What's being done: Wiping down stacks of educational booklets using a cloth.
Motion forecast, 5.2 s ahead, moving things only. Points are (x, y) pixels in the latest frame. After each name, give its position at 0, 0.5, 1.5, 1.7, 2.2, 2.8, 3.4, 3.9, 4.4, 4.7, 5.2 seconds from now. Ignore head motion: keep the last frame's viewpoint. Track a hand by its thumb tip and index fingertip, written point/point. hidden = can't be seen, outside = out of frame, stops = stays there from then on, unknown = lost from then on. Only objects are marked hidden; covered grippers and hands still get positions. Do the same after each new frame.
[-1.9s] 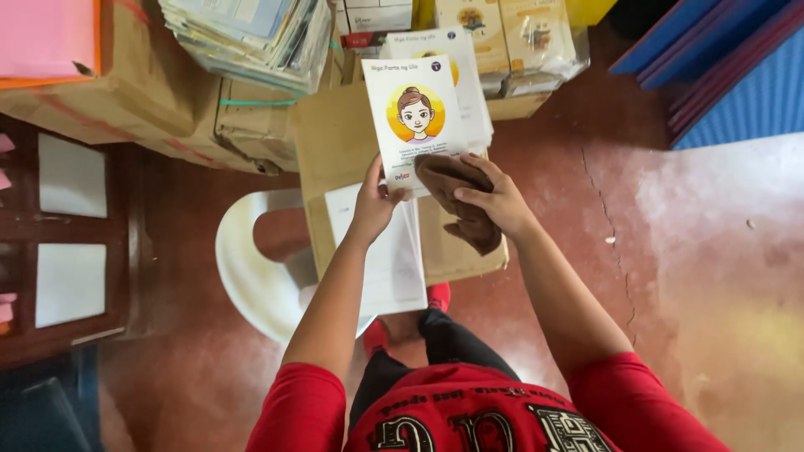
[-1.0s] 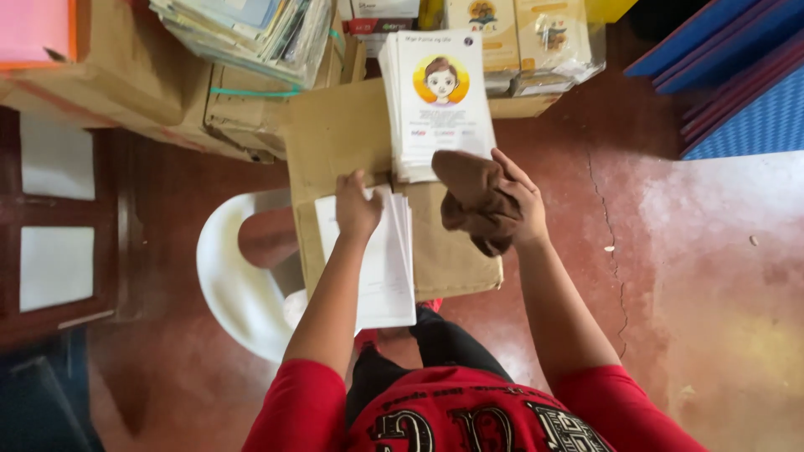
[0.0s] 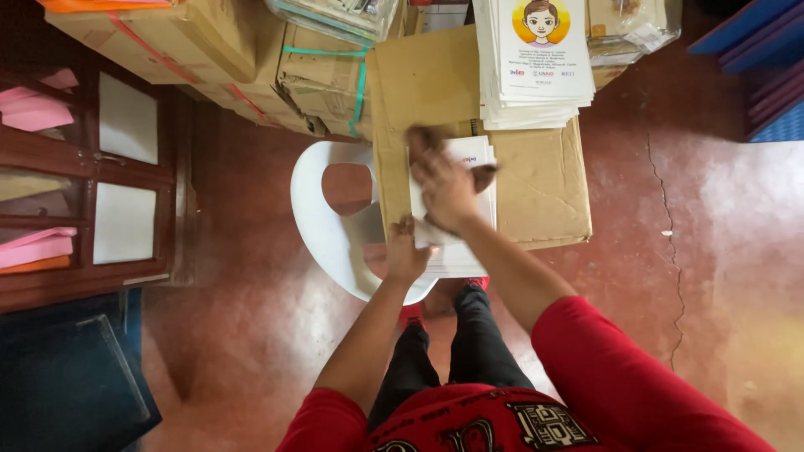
brown cloth: (440, 166) (490, 186) (526, 118) (482, 123) (473, 133) (485, 145) (485, 185) (513, 193) (579, 120) (577, 93) (601, 109)
white booklet with girl's face: (450, 207) (449, 201) (492, 195) (455, 175) (454, 185) (454, 180) (452, 173) (446, 144) (541, 57) (549, 37) (542, 31)
left hand: (435, 251)/(412, 219) (430, 238)/(408, 222) (422, 214)/(428, 207) (417, 220)/(419, 216) (418, 226)/(419, 211) (420, 223)/(418, 206) (421, 216)/(418, 198) (405, 206)/(406, 177) (490, 127)/(487, 92) (503, 94)/(499, 59) (484, 121)/(480, 97)
right hand: (426, 185)/(408, 170) (484, 194)/(477, 178) (514, 131)/(525, 90) (477, 138)/(470, 87) (440, 168)/(447, 136) (469, 170)/(464, 144) (475, 208)/(468, 189) (504, 193)/(516, 172) (565, 121)/(584, 97) (567, 89)/(586, 74) (600, 114)/(626, 70)

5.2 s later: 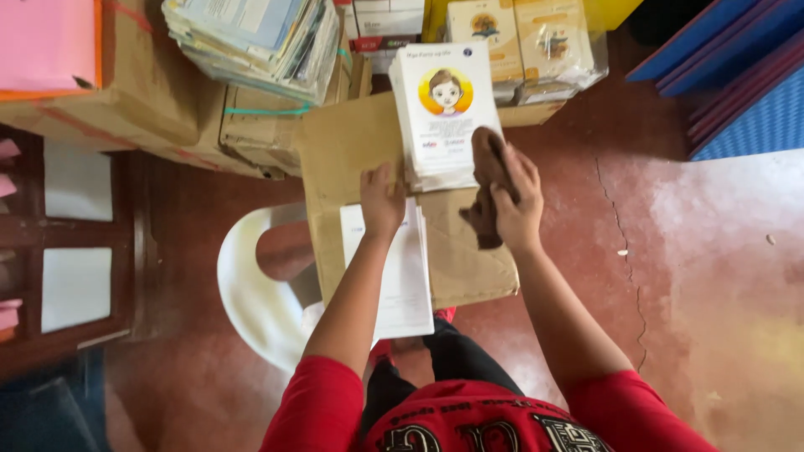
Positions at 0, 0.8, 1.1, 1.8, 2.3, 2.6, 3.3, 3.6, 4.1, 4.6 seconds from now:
brown cloth: (490, 183) (398, 201) (360, 259) (392, 261) (406, 259) (457, 271) (400, 223) (378, 237) (451, 222) (453, 282)
white booklet with girl's face: (394, 270) (390, 258) (392, 239) (384, 239) (372, 265) (402, 264) (401, 253) (400, 251) (396, 244) (373, 216)
left hand: (400, 186)/(392, 166) (365, 312)/(352, 280) (363, 297)/(350, 273) (360, 282)/(345, 273) (351, 282)/(349, 266) (336, 282)/(338, 265) (362, 298)/(359, 280) (360, 296)/(356, 281) (366, 294)/(360, 276) (345, 278)/(342, 242)
right hand: (492, 186)/(504, 150) (389, 231)/(375, 208) (352, 285)/(337, 264) (392, 282)/(386, 260) (408, 278)/(407, 253) (437, 265)/(427, 231) (398, 248)/(388, 236) (374, 277)/(353, 251) (439, 236)/(441, 219) (470, 257)/(473, 233)

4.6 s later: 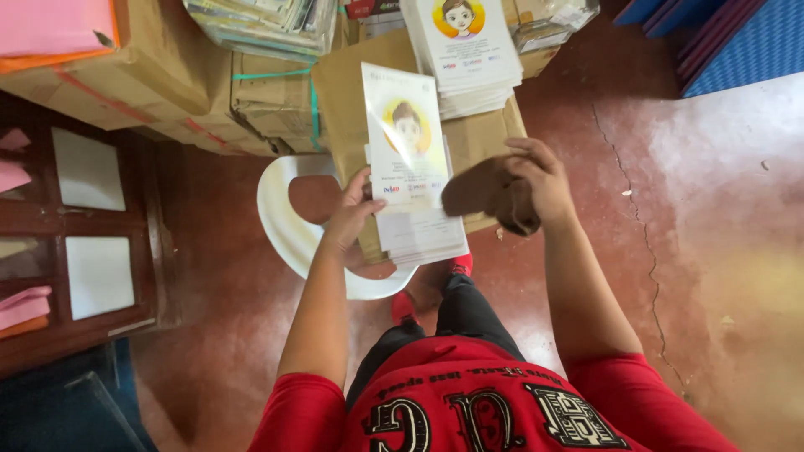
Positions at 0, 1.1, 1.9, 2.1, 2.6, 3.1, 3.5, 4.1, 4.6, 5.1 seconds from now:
brown cloth: (492, 195) (506, 98) (404, 204) (422, 170) (416, 210) (408, 218) (423, 210) (444, 123) (428, 142) (425, 187)
white booklet with girl's face: (406, 138) (482, 14) (453, 19) stops
white booklet with girl's face: (422, 234) (422, 234) (405, 187) (412, 198) (419, 183) (413, 180) (408, 171) (411, 166) (415, 183) (414, 176)
left hand: (383, 203)/(377, 168) (459, 82)/(437, 55) (382, 240)/(369, 208) (394, 242)/(371, 207) (385, 238)/(366, 216) (376, 236)/(373, 229) (386, 208)/(394, 197) (398, 209)/(387, 206) (393, 232)/(384, 212) (393, 224)/(379, 206)
right hand: (508, 165)/(510, 141) (512, 71)/(531, 36) (398, 242)/(380, 225) (418, 197)/(417, 191) (411, 239)/(401, 229) (400, 261)/(386, 223) (420, 210)/(418, 186) (448, 133)/(436, 107) (417, 168)/(401, 147) (427, 219)/(412, 208)

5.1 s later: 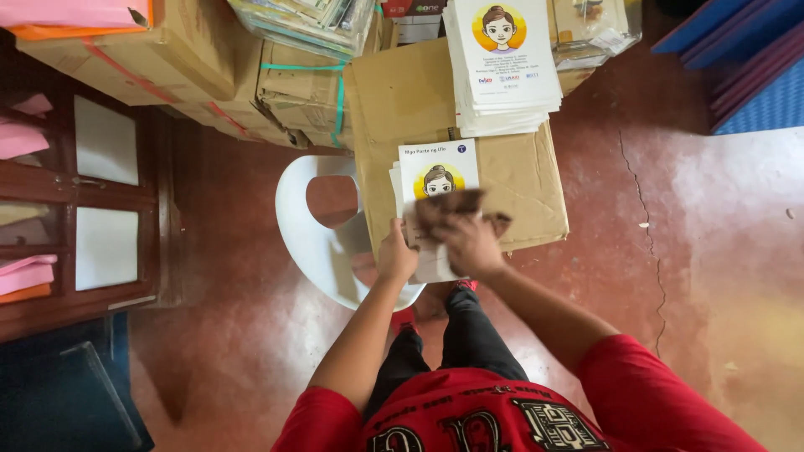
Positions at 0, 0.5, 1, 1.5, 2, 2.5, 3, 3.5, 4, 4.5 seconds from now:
brown cloth: (452, 213) (442, 218) (502, 237) (540, 189) (555, 112) (573, 163) (434, 233) (420, 193) (468, 187) (476, 230)
white booklet with girl's face: (441, 198) (437, 189) (428, 170) (508, 96) (518, 48) (504, 52) stops
white booklet with girl's face: (442, 250) (442, 250) (442, 250) (442, 250) (442, 250) (442, 250) (429, 209) (442, 226) (430, 220) (427, 211)
left hand: (415, 245)/(403, 226) (407, 238)/(399, 222) (392, 229)/(386, 215) (468, 168)/(462, 155) (488, 106)/(478, 85) (434, 158)/(426, 147) (404, 249)/(388, 224) (414, 251)/(396, 229) (413, 246)/(396, 228) (405, 237)/(391, 226)
right hand: (450, 245)/(437, 233) (428, 250)/(419, 231) (506, 226)/(509, 193) (530, 181)/(552, 136) (547, 100)/(560, 74) (592, 147)/(572, 115) (425, 271)/(406, 249) (409, 221)/(389, 203) (448, 217)/(440, 192) (469, 239)/(457, 227)

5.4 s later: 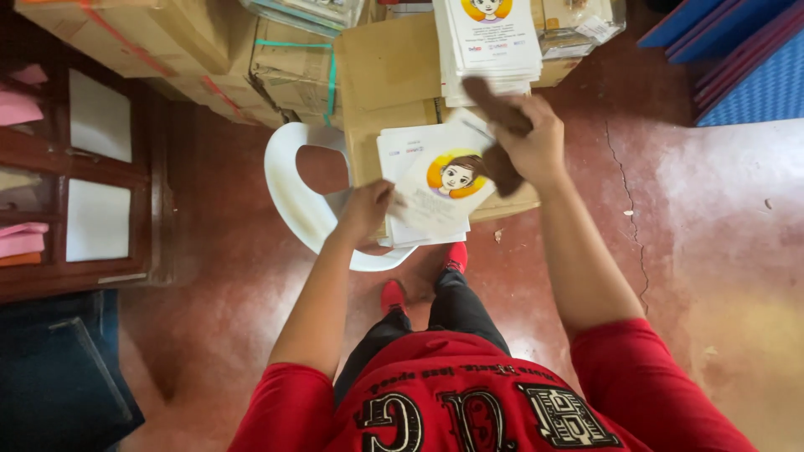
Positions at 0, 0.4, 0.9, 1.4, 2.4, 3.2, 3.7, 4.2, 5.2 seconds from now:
brown cloth: (500, 132) (422, 196) (419, 144) (482, 172) (557, 78) (563, 111) (433, 204) (417, 180) (448, 184)
white booklet with girl's face: (450, 180) (419, 169) (427, 176) (427, 176) outside outside stops
white booklet with girl's face: (400, 153) (400, 153) (400, 153) (400, 153) (400, 153) (400, 153) (432, 172) (428, 167) (429, 165)
left hand: (389, 198)/(396, 191) (388, 213)/(382, 185) (393, 219)/(392, 208) (402, 219)/(396, 203) (480, 72)/(476, 39) (430, 168)/(422, 140) (406, 236)/(387, 210) (397, 226)/(386, 206) (401, 207)/(387, 201)
right hand: (487, 131)/(501, 103) (419, 234)/(408, 209) (398, 176)/(390, 148) (480, 163)/(488, 138) (546, 64)/(561, 38) (571, 112)/(587, 76) (435, 232)/(414, 211) (410, 206)/(389, 182) (446, 198)/(446, 169)

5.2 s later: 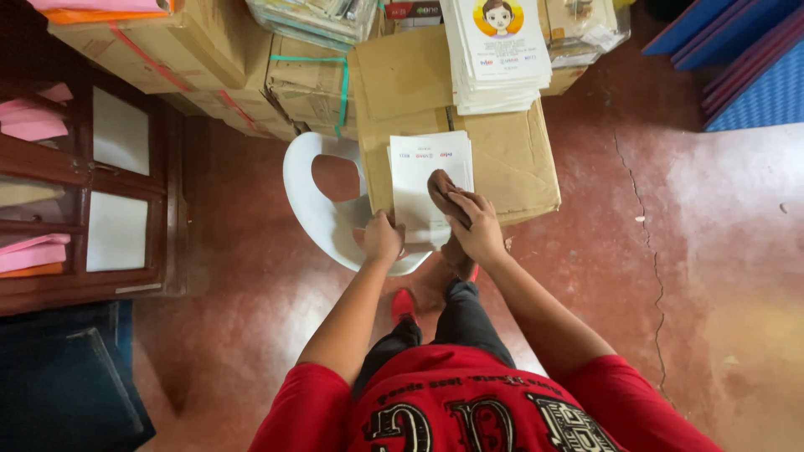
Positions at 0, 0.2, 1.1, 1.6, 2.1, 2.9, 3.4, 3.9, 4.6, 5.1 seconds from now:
brown cloth: (450, 207) (428, 207) (431, 202) (450, 159) (479, 165) (506, 204) (526, 197) (574, 91) (517, 156) (470, 168)
white booklet with girl's face: (431, 188) (435, 182) (440, 188) (444, 200) (439, 193) (439, 193) (460, 145) (525, 44) (527, 30) (527, 30)
left hand: (405, 228)/(391, 223) (420, 218)/(411, 211) (406, 237)/(396, 219) (404, 236)/(394, 215) (406, 232)/(396, 212) (411, 230)/(402, 213) (427, 203)/(417, 182) (493, 100)/(482, 73) (433, 174)/(431, 162) (429, 243)/(412, 215)
right hand: (448, 221)/(447, 193) (429, 241)/(430, 190) (427, 233)/(402, 208) (422, 191)/(417, 162) (466, 187)/(459, 174) (511, 189)/(515, 184) (507, 195)/(515, 184) (571, 89)/(586, 61) (511, 174)/(511, 141) (453, 192)/(440, 179)

